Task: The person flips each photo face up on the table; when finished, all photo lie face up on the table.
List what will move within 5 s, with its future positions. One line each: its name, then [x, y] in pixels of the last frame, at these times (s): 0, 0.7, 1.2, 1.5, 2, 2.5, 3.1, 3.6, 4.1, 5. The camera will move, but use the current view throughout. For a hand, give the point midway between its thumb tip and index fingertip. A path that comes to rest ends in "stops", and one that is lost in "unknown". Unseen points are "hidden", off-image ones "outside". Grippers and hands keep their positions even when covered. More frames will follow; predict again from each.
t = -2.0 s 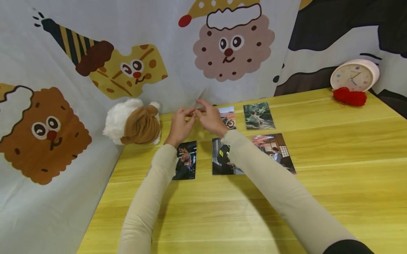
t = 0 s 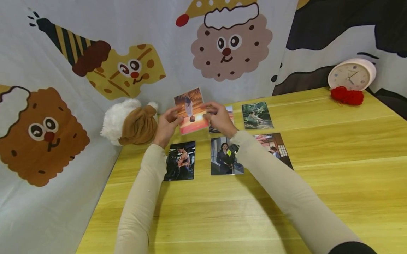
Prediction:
sunset portrait photo: [191, 111] [190, 111] [187, 110] [189, 112] [192, 121] [189, 114] [193, 111] [193, 123] [190, 121] [190, 114]
left hand: [183, 111] [180, 110] [177, 110] [174, 108] [178, 112] [173, 110] [177, 116] [188, 122] [185, 120] [177, 119]

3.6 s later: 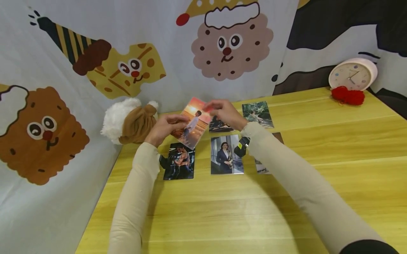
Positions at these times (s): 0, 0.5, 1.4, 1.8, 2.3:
sunset portrait photo: [193, 123] [191, 120] [190, 113] [190, 115] [190, 116]
left hand: [188, 121] [186, 119] [177, 119] [178, 122] [178, 123]
right hand: [207, 110] [204, 109] [202, 113] [204, 113] [203, 118]

